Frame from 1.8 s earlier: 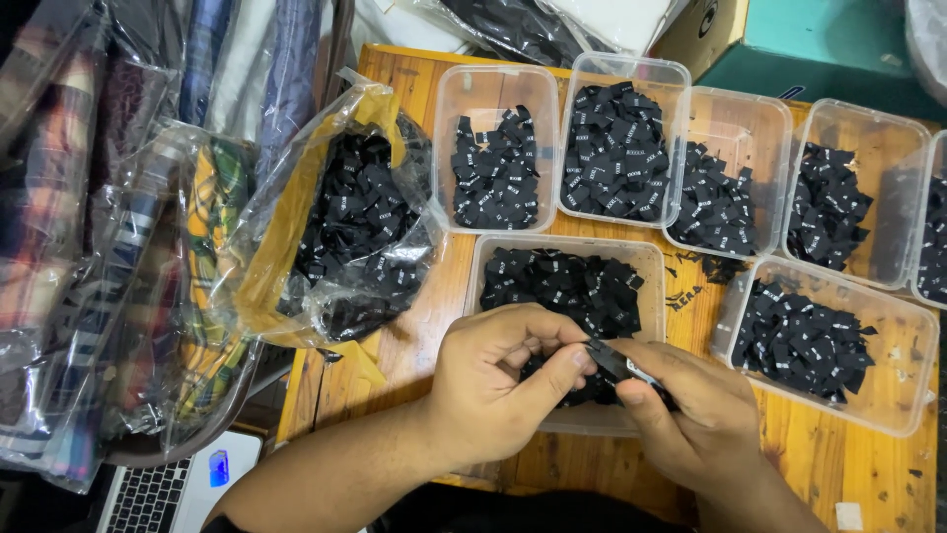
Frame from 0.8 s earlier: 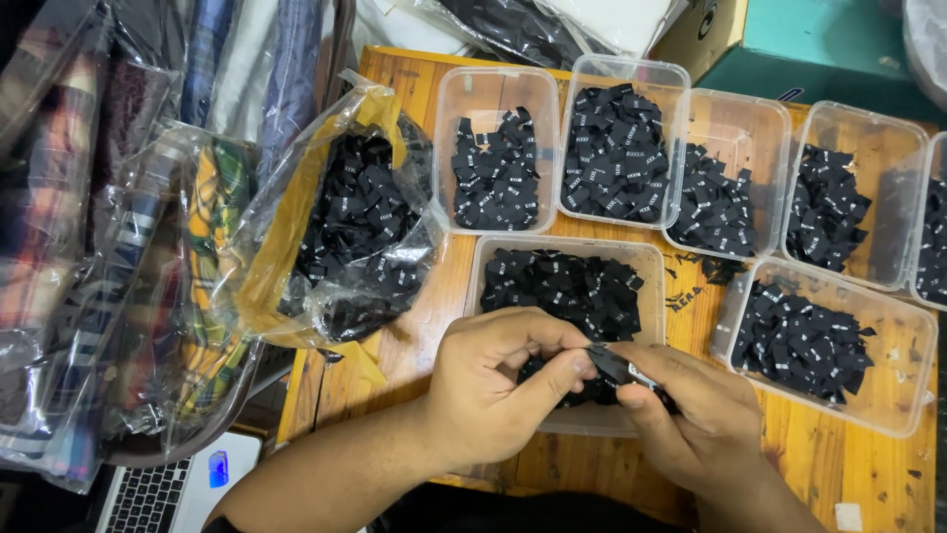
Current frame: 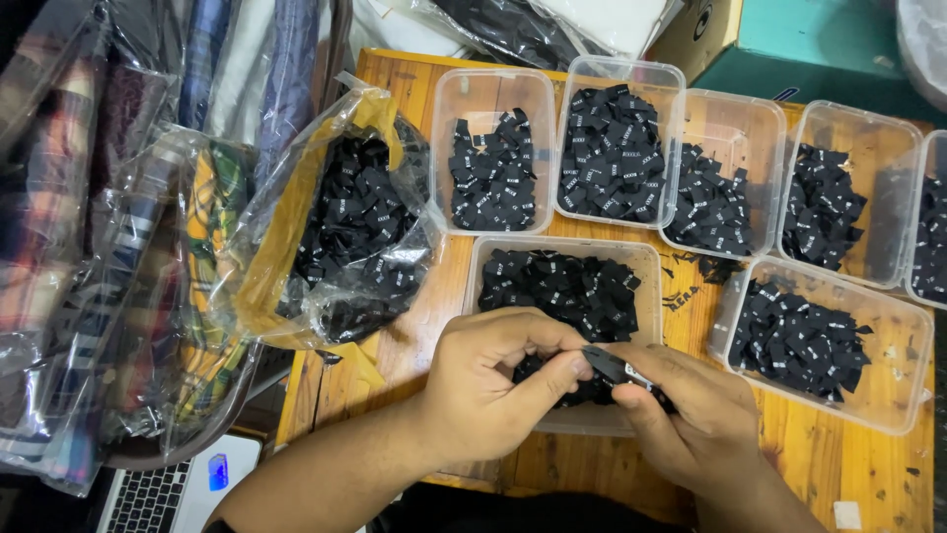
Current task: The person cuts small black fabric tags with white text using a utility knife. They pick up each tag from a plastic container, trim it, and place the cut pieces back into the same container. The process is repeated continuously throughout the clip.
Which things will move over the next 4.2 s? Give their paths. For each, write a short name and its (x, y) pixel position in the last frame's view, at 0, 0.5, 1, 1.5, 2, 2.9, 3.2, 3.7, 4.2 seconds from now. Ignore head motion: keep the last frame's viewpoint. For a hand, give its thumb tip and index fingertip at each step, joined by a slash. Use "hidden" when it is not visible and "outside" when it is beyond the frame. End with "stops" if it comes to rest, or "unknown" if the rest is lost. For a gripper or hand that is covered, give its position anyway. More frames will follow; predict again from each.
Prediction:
black thread snips: (630, 373) (629, 373) (632, 374) (687, 319) (687, 353) (664, 367) (660, 361) (667, 367) (635, 357)
small black fabric tag: (582, 354) (581, 354) (584, 355) (576, 332) (636, 332) (608, 370) (601, 346) (608, 356) (588, 337)
left hand: (585, 356)/(588, 360) (588, 358)/(590, 361) (588, 356)/(590, 363) (570, 345)/(565, 329) (577, 393)/(626, 314) (598, 370)/(590, 364) (595, 361)/(604, 319) (597, 360)/(607, 340) (577, 341)/(588, 323)
right hand: (617, 394)/(602, 350) (614, 393)/(604, 346) (618, 388)/(602, 351) (691, 341)/(670, 296) (651, 373)/(646, 341) (627, 378)/(622, 353) (622, 369)/(621, 351) (632, 367)/(624, 351) (642, 371)/(603, 353)

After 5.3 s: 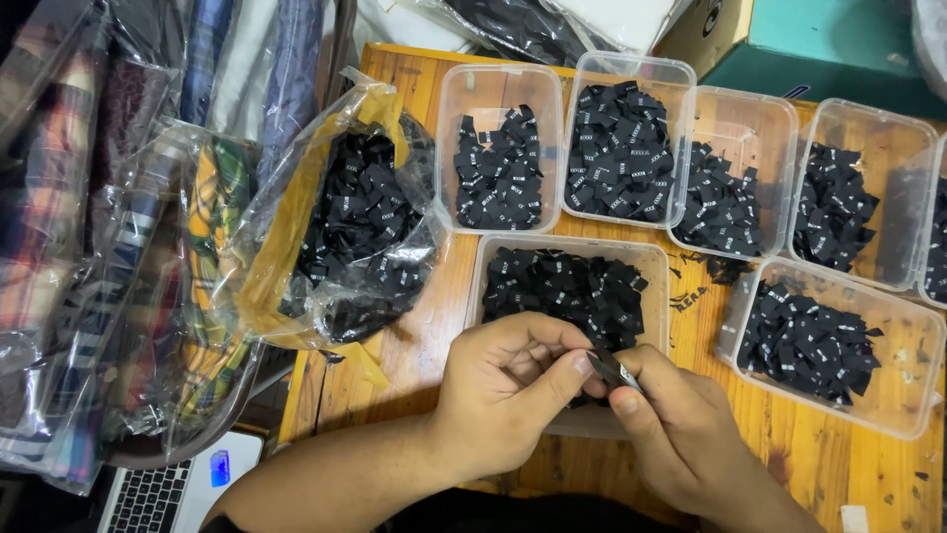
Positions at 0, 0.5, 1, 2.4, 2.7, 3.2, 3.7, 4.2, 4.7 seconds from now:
black thread snips: (621, 376) (622, 378) (624, 379) (675, 340) (672, 340) (722, 311) (724, 192) (761, 258) (754, 268)
small black fabric tag: (592, 357) (592, 359) (592, 361) (605, 347) (602, 351) (651, 304) (699, 198) hidden hidden
left hand: (584, 358)/(590, 354) (586, 363)/(592, 359) (587, 365)/(593, 361) (595, 367)/(611, 313) (581, 372)/(613, 306) (565, 349)/(587, 283) (552, 305)/(572, 284) (540, 292)/(567, 284) (488, 301)/(513, 304)
right hand: (623, 392)/(596, 387) (620, 394)/(595, 385) (622, 394)/(596, 392) (639, 354)/(626, 340) (629, 352)/(624, 334) (662, 306)/(663, 304) (682, 195)/(675, 190) (775, 258)/(758, 255) (750, 288)/(766, 265)

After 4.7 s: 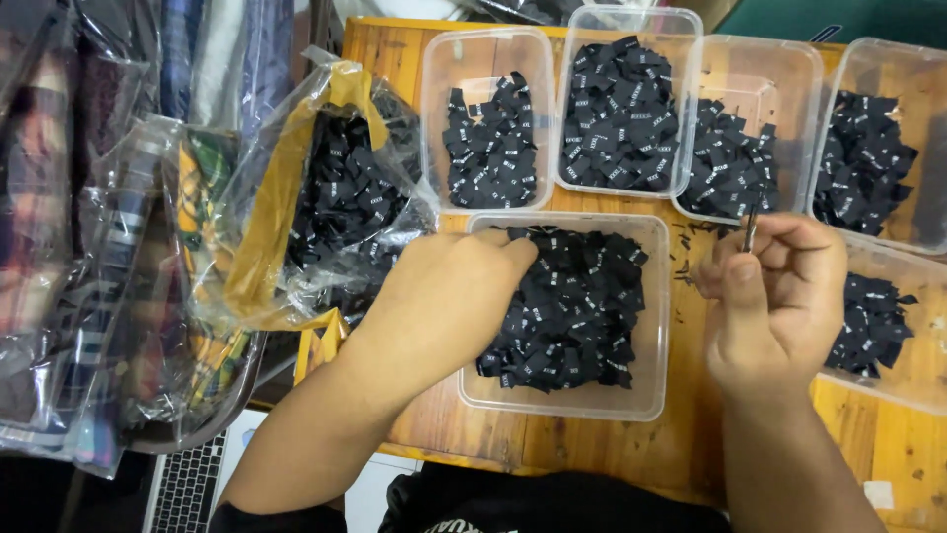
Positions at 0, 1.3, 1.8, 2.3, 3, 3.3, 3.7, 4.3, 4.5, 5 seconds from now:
black thread snips: (749, 237) (708, 321) (690, 349) (679, 314) (637, 329) (624, 333) (619, 336) stops
small black fabric tag: hidden (610, 319) (615, 323) (604, 315) (595, 290) (593, 302) (592, 310) (591, 316) stops
left hand: (470, 283)/(495, 285) (594, 324)/(616, 316) (604, 346)/(620, 289) (594, 320)/(594, 305) (581, 307)/(578, 258) (573, 311)/(568, 263) (577, 324)/(566, 283) (580, 332)/(566, 295) stops
right hand: (742, 260)/(764, 233) (654, 325)/(661, 333) (626, 350)/(632, 350) (696, 337)/(633, 310) (647, 347)/(629, 375) (632, 353)/(620, 378) (628, 356)/(613, 376) (626, 362)/(612, 381) stops

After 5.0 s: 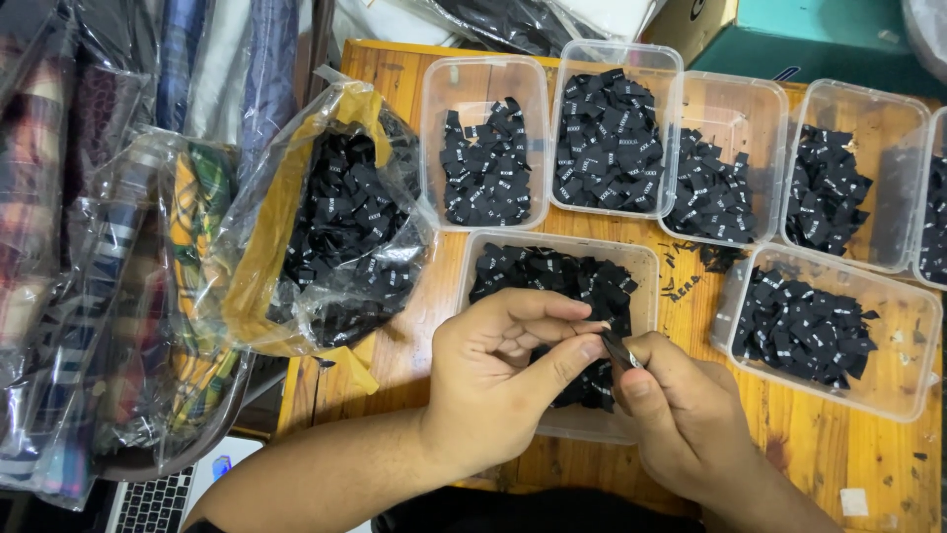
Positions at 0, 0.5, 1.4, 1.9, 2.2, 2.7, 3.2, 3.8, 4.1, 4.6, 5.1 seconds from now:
black thread snips: (624, 355) (625, 356) (625, 359) (677, 324) (705, 308) (718, 318) (724, 323) (714, 322) (711, 321) (710, 324) (686, 347)
small black fabric tag: (604, 332) (605, 333) (604, 339) (593, 320) (594, 315) (476, 181) hidden hidden hidden hidden hidden
left hand: (596, 348)/(584, 311) (596, 350)/(585, 313) (600, 356)/(589, 319) (579, 331)/(585, 303) (585, 332)/(587, 316) (475, 183)/(489, 168) (491, 251)/(510, 260) (502, 306)/(497, 335) (492, 312)/(493, 337) (483, 308)/(501, 333) (561, 319)/(576, 362)
right hand: (631, 376)/(613, 389) (634, 376)/(614, 386) (633, 380)/(613, 383) (688, 343)/(651, 368) (720, 327)/(672, 350) (728, 338)/(679, 353) (737, 338)/(685, 346) (726, 342)/(677, 349) (722, 342)/(675, 345) (719, 340)/(674, 344) (636, 361)/(641, 353)

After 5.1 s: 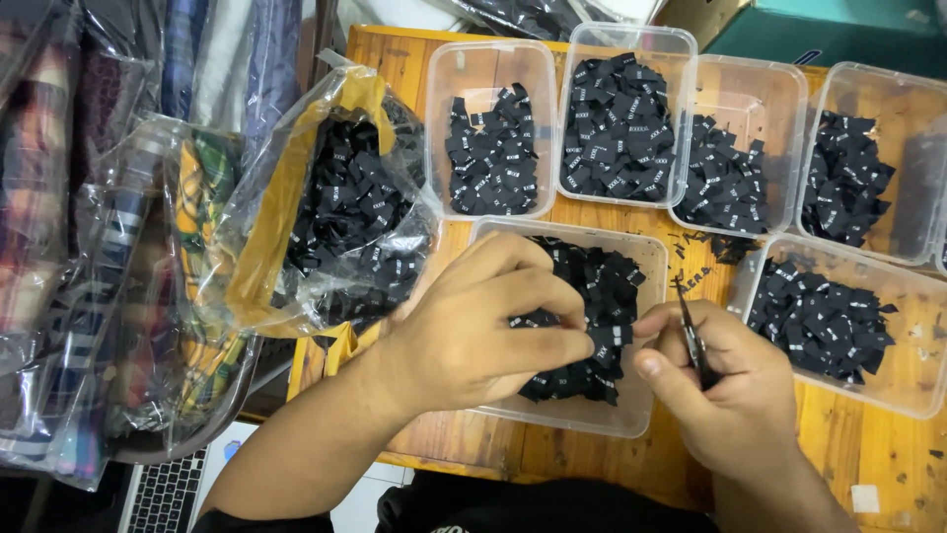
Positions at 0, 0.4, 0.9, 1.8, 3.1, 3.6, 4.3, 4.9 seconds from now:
black thread snips: (692, 339) (675, 348) (694, 351) (697, 341) (733, 331) (733, 336) (731, 340) (680, 333)
small black fabric tag: (610, 338) (616, 348) (604, 371) (597, 304) hidden hidden hidden hidden
left hand: (562, 308)/(576, 352) (586, 329)/(589, 360) (584, 352)/(586, 382) (580, 309)/(595, 287) (489, 307)/(487, 334) (466, 320)/(493, 332) (498, 316)/(505, 343) (573, 334)/(580, 342)
right hand: (640, 352)/(646, 344) (630, 360)/(621, 357) (643, 370)/(625, 351) (643, 358)/(629, 327) (675, 340)/(662, 311) (677, 340)/(664, 315) (675, 342)/(662, 316) (629, 340)/(618, 313)

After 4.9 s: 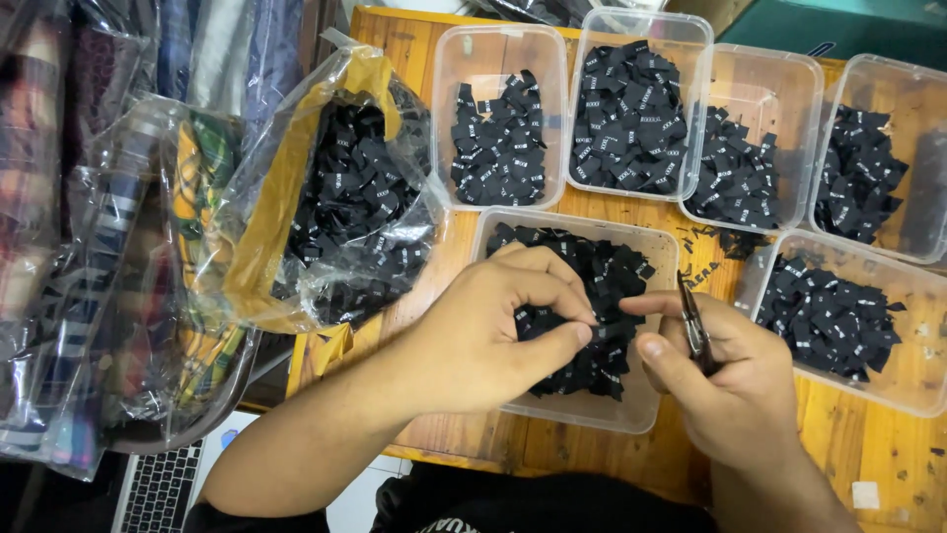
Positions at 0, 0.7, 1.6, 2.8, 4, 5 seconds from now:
black thread snips: (694, 329) (734, 314) (793, 211) outside (798, 272) (782, 296)
small black fabric tag: (601, 330) (657, 307) (763, 219) (924, 190) hidden hidden
left hand: (586, 329)/(593, 337) (575, 319)/(591, 314) (555, 289)/(575, 276) (594, 279)/(630, 278) (654, 296)/(722, 279) (711, 298)/(730, 280)
right hand: (642, 335)/(630, 308) (680, 312)/(677, 309) (778, 223)/(785, 202) (938, 204)/(924, 188) (772, 261)/(773, 236) (739, 293)/(728, 290)

